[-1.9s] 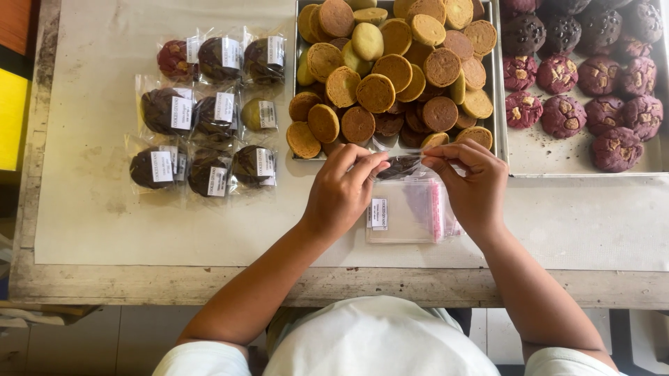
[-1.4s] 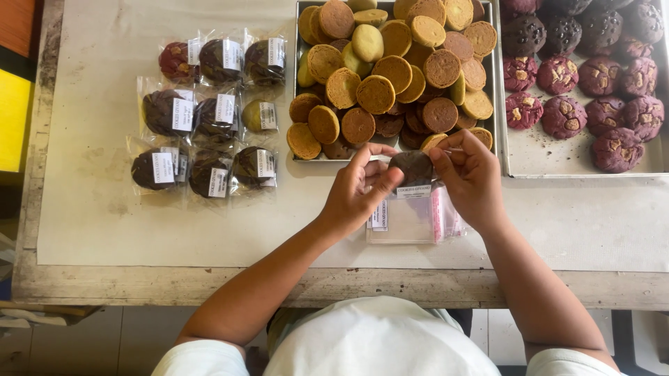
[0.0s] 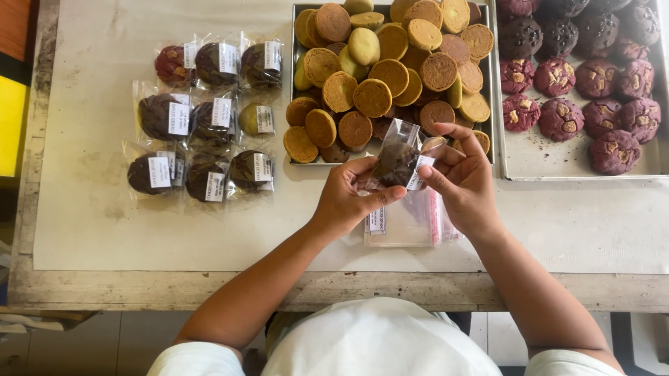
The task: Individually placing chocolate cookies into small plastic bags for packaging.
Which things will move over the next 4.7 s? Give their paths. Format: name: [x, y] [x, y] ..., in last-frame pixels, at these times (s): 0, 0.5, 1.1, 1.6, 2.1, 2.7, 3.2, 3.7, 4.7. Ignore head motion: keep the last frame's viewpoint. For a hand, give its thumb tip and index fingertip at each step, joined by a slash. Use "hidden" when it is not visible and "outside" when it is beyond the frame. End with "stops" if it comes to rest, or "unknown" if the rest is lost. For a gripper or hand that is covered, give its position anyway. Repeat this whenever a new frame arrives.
bagged chocolate cookie with white label: [399, 163] [401, 168] [399, 169] [318, 135] [136, 178] [142, 170] stops
small clear plastic bag with label: [401, 220] [401, 220] [401, 220] [401, 220] [401, 220] [401, 220] [401, 220] [401, 220] [387, 196]
left hand: [407, 193]/[401, 169] [396, 178]/[395, 172] [400, 188]/[383, 141] [322, 158]/[293, 111] [128, 185]/[108, 170] [130, 173]/[115, 151] [124, 144]/[82, 132] [390, 203]/[382, 183] [376, 189]/[387, 167]
right hand: [420, 172]/[437, 126] [403, 182]/[408, 166] [408, 183]/[417, 173] [426, 172]/[431, 141] [429, 165]/[437, 141] [430, 163]/[441, 140] [430, 160]/[439, 139] [564, 117]/[548, 91] [407, 183]/[412, 164]

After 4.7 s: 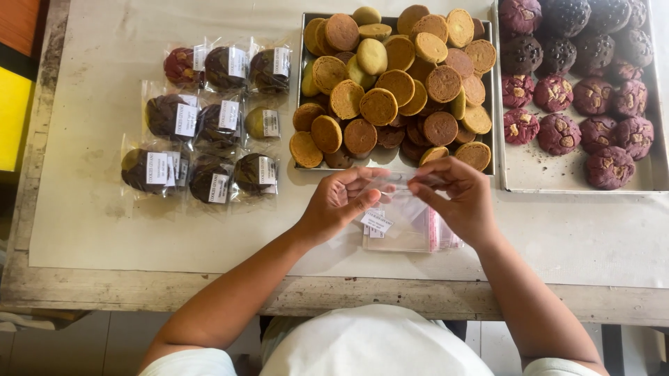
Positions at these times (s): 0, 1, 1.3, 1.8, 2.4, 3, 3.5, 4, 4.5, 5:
small clear plastic bag with label: [392, 203] [396, 206] [392, 205] [387, 203] [387, 204] [393, 214] [396, 237] [383, 195] [380, 193] [382, 190]
left hand: [381, 196]/[391, 175] [368, 186]/[376, 166] [388, 218]/[400, 189] [381, 200]/[385, 176] [378, 197]/[381, 174] [384, 215]/[391, 211] [400, 235]/[405, 234] [377, 210]/[394, 195] [387, 210]/[396, 197] [383, 208]/[390, 191]
right hand: [409, 190]/[415, 172] [410, 201]/[413, 186] [404, 199]/[402, 195] [400, 194]/[398, 193] [401, 200]/[396, 203] [392, 231]/[388, 212] [386, 224]/[386, 215] [386, 212]/[381, 201] [386, 215]/[381, 212] [389, 209]/[375, 199]

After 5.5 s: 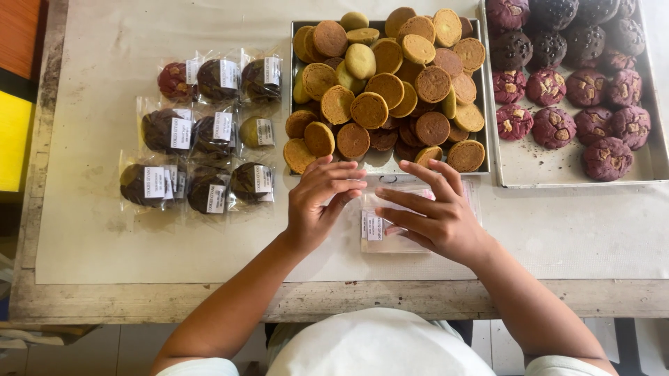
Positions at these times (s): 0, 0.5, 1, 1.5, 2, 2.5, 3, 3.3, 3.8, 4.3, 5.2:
small clear plastic bag with label: [376, 190] [377, 190] [388, 206] [387, 206] [389, 209] [392, 213] stops
dark chocolate cookie: hidden hidden hidden hidden [579, 92] [568, 129] [566, 133] [561, 132] [550, 129] [560, 140] [544, 140]
left hand: [360, 191]/[366, 187] [358, 185]/[364, 181] [364, 194]/[370, 190] [362, 193]/[367, 189] [366, 197]/[371, 193] [370, 202]/[375, 198] stops
right hand: [386, 226]/[383, 214] [407, 236]/[401, 214] outside/[592, 22] [557, 5]/[569, 7] [603, 77]/[586, 76] [564, 124]/[577, 116] [568, 129]/[573, 114] [569, 128]/[571, 102] [565, 131]/[568, 100] [567, 128]/[572, 103] [553, 129]/[549, 117]

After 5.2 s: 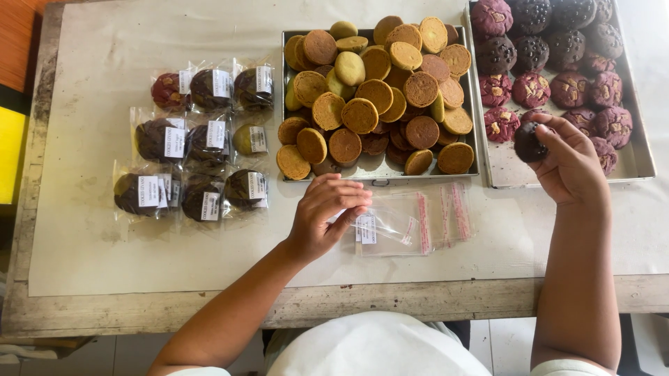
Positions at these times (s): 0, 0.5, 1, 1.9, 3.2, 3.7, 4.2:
small clear plastic bag with label: [385, 219] [384, 220] [384, 218] [384, 217] [376, 193] [366, 162] [362, 168]
dark chocolate cookie: [531, 142] [533, 136] [544, 126] [545, 128] [539, 121] [420, 169] [399, 175]
left hand: [363, 209]/[369, 204] [363, 209]/[368, 204] [363, 209]/[368, 204] [362, 207]/[368, 202] [351, 182]/[357, 177] [357, 174]/[360, 162] [363, 178]/[366, 169]
right hand: [539, 131]/[534, 119] [551, 127]/[543, 112] [540, 130]/[557, 120] [549, 131]/[560, 118] [533, 131]/[554, 104] [417, 181]/[426, 156] [400, 184]/[415, 166]

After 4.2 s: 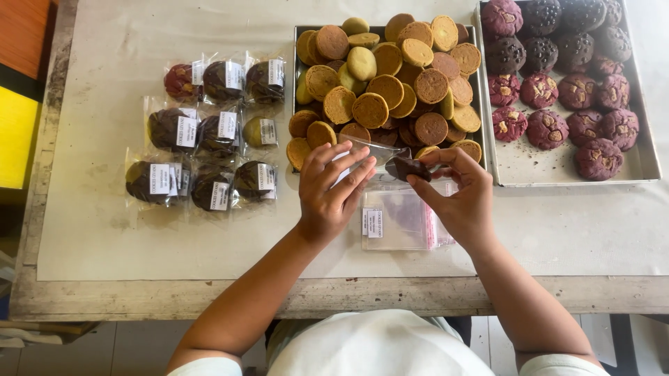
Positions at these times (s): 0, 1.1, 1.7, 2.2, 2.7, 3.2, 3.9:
small clear plastic bag with label: [372, 160] [378, 173] [387, 173] [388, 170] [386, 173] [385, 177] [381, 178]
dark chocolate cookie: [408, 169] [401, 178] [402, 178] [392, 174] [385, 177] [385, 181] [375, 182]
left hand: [374, 170]/[377, 161] [376, 183]/[387, 170] [374, 177]/[329, 125] [370, 171]/[368, 145] [368, 167]/[383, 156] [362, 167]/[384, 160] [374, 170]/[390, 166]
right hand: [408, 177]/[424, 160] [402, 179]/[421, 167] [400, 176]/[420, 165] [400, 179]/[406, 159] [398, 180]/[405, 167] [402, 179]/[404, 166] [418, 170]/[418, 168]

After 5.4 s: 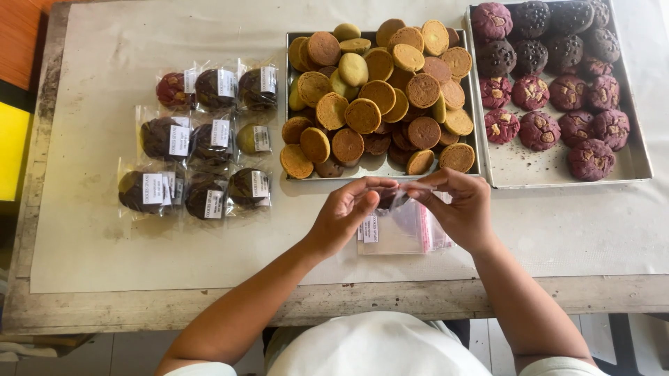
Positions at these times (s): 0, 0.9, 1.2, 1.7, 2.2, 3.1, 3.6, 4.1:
small clear plastic bag with label: [387, 198] [380, 191] [377, 191] [384, 179] [384, 181] [385, 197] [394, 204] [394, 204]
left hand: [375, 198]/[395, 186] [359, 186]/[362, 169] [356, 184]/[354, 173] [367, 184]/[370, 173] [367, 186]/[371, 171] [367, 182]/[372, 186] [387, 207]/[385, 186] [385, 204]/[385, 192]
right hand: [407, 193]/[411, 188] [411, 180]/[403, 185] [399, 188]/[400, 183] [406, 179]/[407, 172] [403, 183]/[408, 172] [402, 177]/[411, 179] [407, 175]/[420, 182] [423, 168]/[424, 164]

